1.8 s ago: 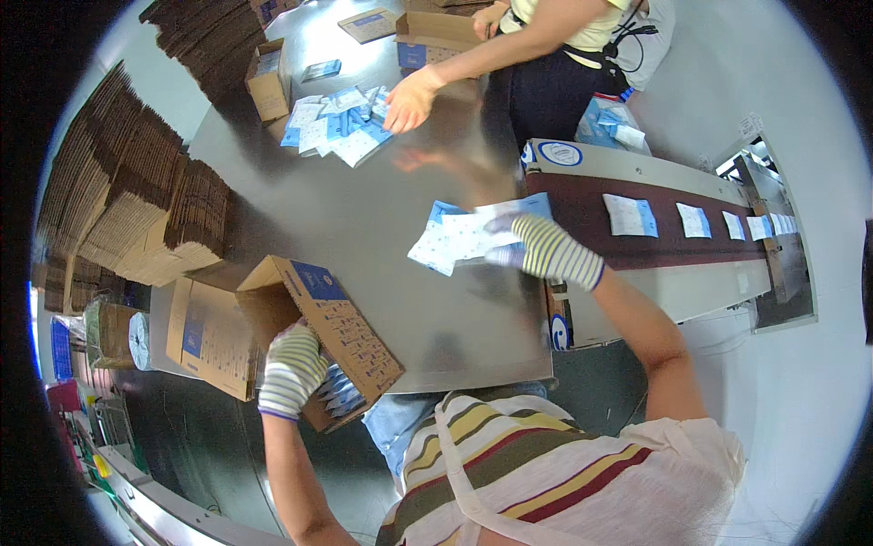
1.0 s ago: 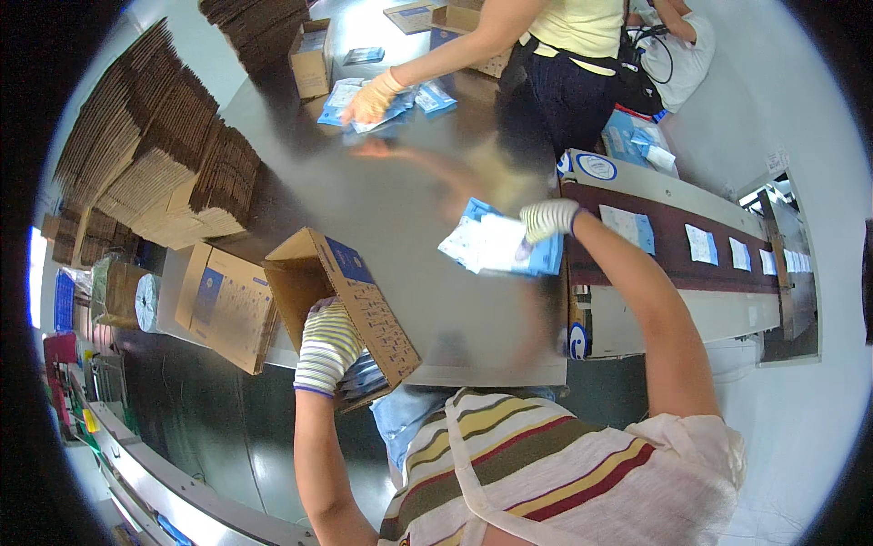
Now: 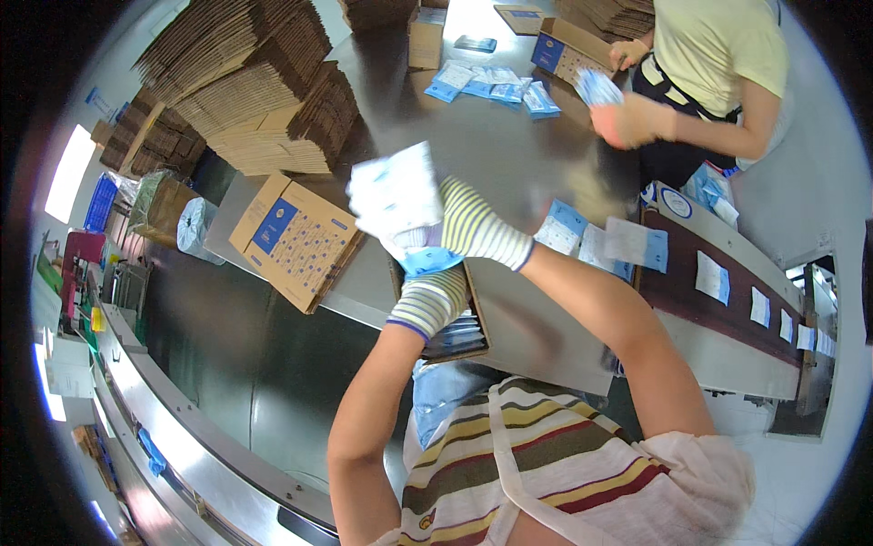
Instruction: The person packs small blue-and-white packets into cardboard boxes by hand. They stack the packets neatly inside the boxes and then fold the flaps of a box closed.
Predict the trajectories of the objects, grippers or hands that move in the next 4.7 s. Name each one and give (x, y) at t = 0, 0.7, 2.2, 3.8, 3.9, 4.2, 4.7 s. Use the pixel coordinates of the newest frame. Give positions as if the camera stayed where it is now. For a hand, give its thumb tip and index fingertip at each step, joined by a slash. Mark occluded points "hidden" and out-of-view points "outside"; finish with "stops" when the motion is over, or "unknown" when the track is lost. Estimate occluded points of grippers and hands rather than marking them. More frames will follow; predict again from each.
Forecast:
brown cardboard box with blue label: (439, 303) (432, 259) (404, 50) stops
brown cardboard box with blue label: (296, 240) (296, 240) (292, 269) (391, 233) (381, 217) (401, 274) (410, 265)
bunch of blue-and-white packets: (402, 207) (426, 236) hidden hidden hidden hidden hidden
left hand: (464, 281)/(458, 266) (471, 311)/(461, 303) (321, 287)/(323, 251) (412, 288)/(390, 258) (393, 274)/(374, 253) (428, 333)/(427, 305) (369, 344)/(367, 334)
right hand: (412, 236)/(413, 186) (463, 378)/(456, 345) (582, 436)/(573, 389) (507, 213)/(527, 185) (525, 208)/(546, 178) (420, 310)/(420, 276) (430, 305)/(418, 280)

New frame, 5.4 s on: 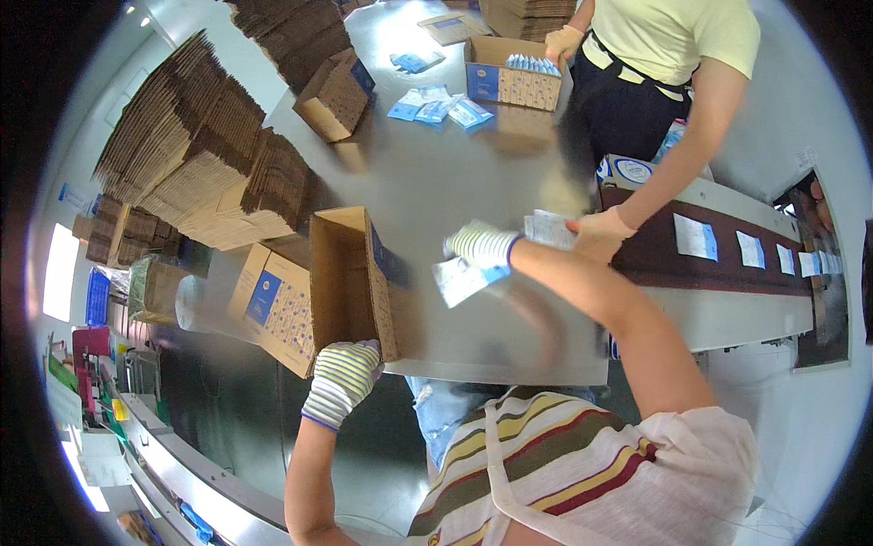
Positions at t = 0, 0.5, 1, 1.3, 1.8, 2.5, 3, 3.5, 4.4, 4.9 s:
brown cardboard box with blue label: (351, 287) (349, 271) (370, 285) (376, 277) (381, 285) (375, 281) (384, 280) (392, 279) (391, 286) (392, 293)
bunch of blue-and-white packets: (469, 274) (463, 323) (474, 321) (476, 319) (568, 249) (565, 230) (523, 326) (514, 288) (405, 327) (423, 345)
left hand: (380, 366)/(368, 355) (373, 347)/(380, 318) (406, 352)/(395, 335) (426, 344)/(415, 322) (418, 347)/(407, 325) (421, 349)/(406, 328) (413, 337)/(401, 323) (449, 349)/(438, 336) (400, 269)/(398, 263) (430, 320)/(425, 307)
right hand: (462, 263)/(456, 254) (457, 330)/(462, 301) (465, 322)/(481, 305) (480, 334)/(483, 302) (574, 250)/(570, 231) (577, 225)/(579, 209) (517, 331)/(504, 303) (513, 313)/(501, 268) (439, 327)/(411, 289) (448, 352)/(430, 307)

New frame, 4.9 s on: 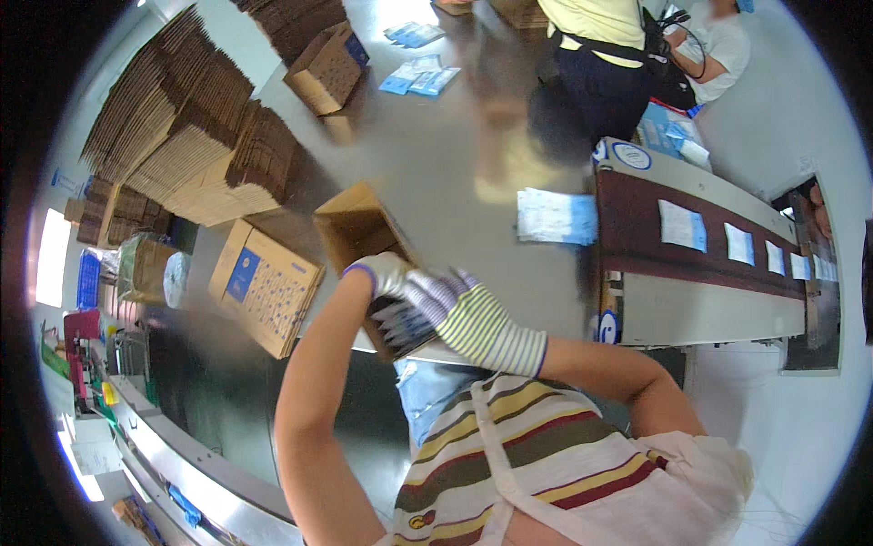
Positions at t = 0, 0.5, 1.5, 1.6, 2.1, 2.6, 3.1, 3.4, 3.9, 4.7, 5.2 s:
brown cardboard box with blue label: (375, 269) (374, 278) (407, 257) (403, 260) (396, 264) (380, 285) (384, 285) (383, 284) (390, 280) (416, 270) (384, 171)
bunch of blue-and-white packets: (404, 324) (423, 331) hidden hidden (415, 341) (415, 341) (415, 341) (415, 341) (415, 341) (415, 341) hidden
bunch of blue-and-white packets: (555, 217) (559, 214) (349, 278) (358, 275) (396, 292) (414, 330) (415, 328) (415, 325) (421, 323) (429, 321) hidden
bunch of blue-and-white packets: hidden hidden (551, 220) (551, 220) (551, 220) (551, 220) (551, 220) (558, 213) (516, 272) (354, 253) (359, 163)
left hand: (412, 298)/(408, 284) (425, 317)/(406, 316) (443, 298)/(432, 281) (439, 306)/(430, 296) (403, 252)/(395, 245) (407, 308)/(394, 284) (413, 307)/(402, 279) (414, 307)/(403, 275) (423, 303)/(406, 274) (438, 298)/(421, 284) (358, 265)/(355, 241)
right hand: (428, 332)/(410, 285) (547, 199)/(540, 172) (375, 270)/(361, 244) (383, 283)/(364, 240) (414, 363)/(395, 301) (458, 310)/(456, 276) (670, 213)/(659, 192) (581, 212)/(573, 183) (527, 282)/(526, 256) (386, 262)/(364, 178) (348, 239)/(333, 206)

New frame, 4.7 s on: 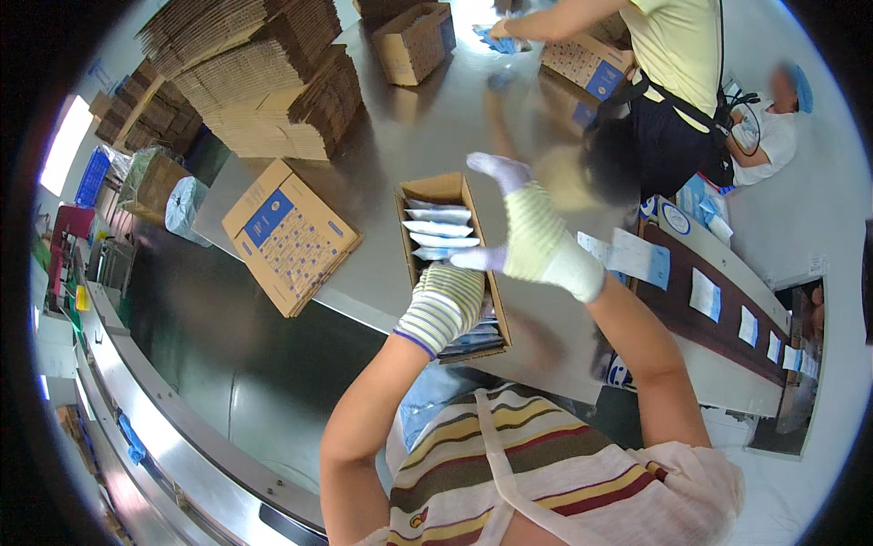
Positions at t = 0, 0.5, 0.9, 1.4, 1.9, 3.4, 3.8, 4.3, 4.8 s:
brown cardboard box with blue label: (452, 266) (450, 161) (458, 36) stops
brown cardboard box with blue label: (289, 236) (289, 236) (289, 230) (280, 245) (424, 287) (423, 250) (426, 270) (427, 295) (428, 258)
bunch of blue-and-white packets: (439, 231) (447, 143) hidden hidden hidden hidden hidden hidden hidden
left hand: (486, 300)/(470, 282) (438, 245)/(443, 219) (344, 262)/(345, 222) (331, 272)/(339, 244) (324, 254)/(296, 240) (444, 293)/(422, 254) (445, 334)/(437, 306) (333, 346)/(338, 299) (420, 354)/(413, 344)
right hand: (466, 250)/(479, 161) (412, 215)/(408, 176) (431, 286)/(412, 250) (460, 309)/(456, 274) (538, 300)/(514, 280) (507, 239)/(526, 207) (449, 304)/(453, 262) (422, 301)/(421, 293) (474, 317)/(478, 271)

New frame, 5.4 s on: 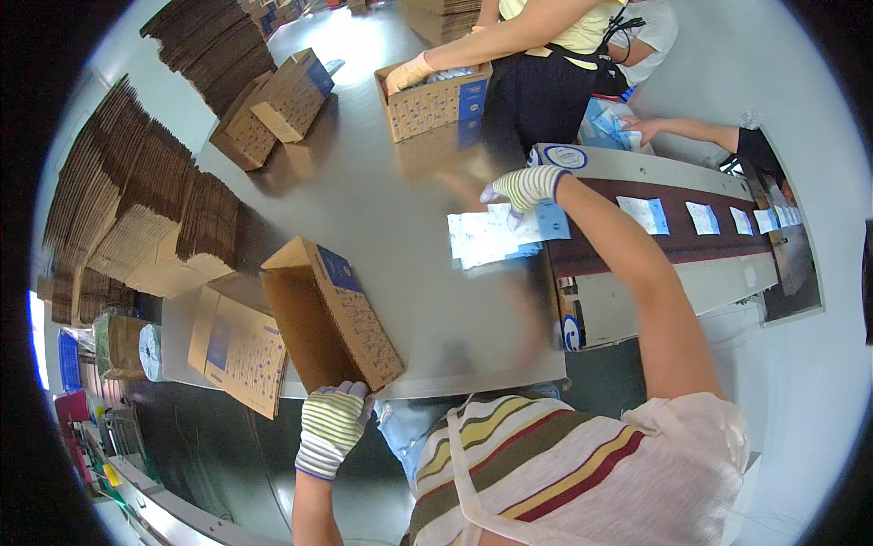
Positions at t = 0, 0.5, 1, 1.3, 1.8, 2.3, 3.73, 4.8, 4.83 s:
brown cardboard box with blue label: (329, 318) (329, 314) (329, 314) (336, 321) (312, 299) (315, 333) (320, 302) (323, 318) (325, 317)
bunch of blue-and-white packets: (502, 232) (467, 288) (437, 315) (344, 269) (315, 343) hidden hidden hidden hidden
left hand: (371, 401)/(358, 396) (374, 393)/(359, 386) (370, 390)/(359, 377) (381, 375)/(375, 349) (392, 382)/(375, 378) (329, 341)/(322, 335) (369, 356)/(358, 333) (365, 358)/(346, 340) (367, 355)/(349, 338)
right hand: (513, 227)/(481, 198) (469, 296)/(457, 271) (455, 304)/(438, 298) (356, 335)/(338, 279) (344, 330)/(336, 311) (377, 430)/(336, 370) (370, 385)/(366, 359) (520, 212)/(509, 193) (518, 220)/(507, 197)

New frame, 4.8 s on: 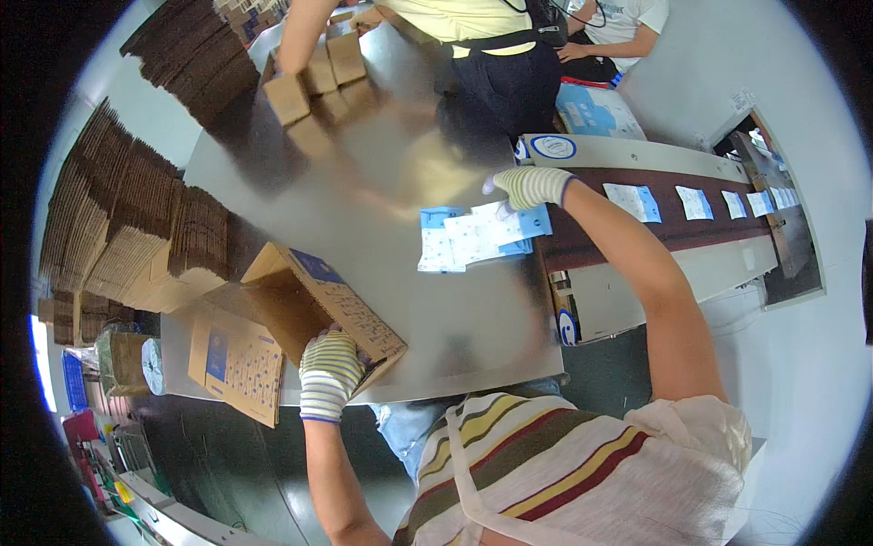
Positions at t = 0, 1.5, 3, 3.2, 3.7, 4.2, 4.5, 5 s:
brown cardboard box with blue label: (322, 318) (324, 309) (349, 312) (343, 326) (359, 323) (357, 322) (371, 322) (366, 314)
bunch of blue-and-white packets: (488, 233) (382, 270) (357, 345) (361, 368) (381, 375) (387, 374) (400, 373) hidden
bunch of blue-and-white packets: hidden hidden (483, 230) (483, 230) (498, 238) (365, 258) (316, 286) (354, 282)
left hand: (365, 355)/(346, 338) (373, 338)/(364, 329) (372, 302)/(364, 297) (368, 325)/(364, 313) (377, 333)/(369, 307) (381, 331)/(375, 311) (399, 329)/(386, 317) (390, 329)/(383, 321)
right hand: (513, 213)/(502, 190) (397, 298)/(373, 259) (384, 410)/(370, 393) (388, 396)/(367, 370) (509, 251)/(495, 218) (371, 304)/(354, 244) (345, 302)/(340, 247) (400, 422)/(379, 402)

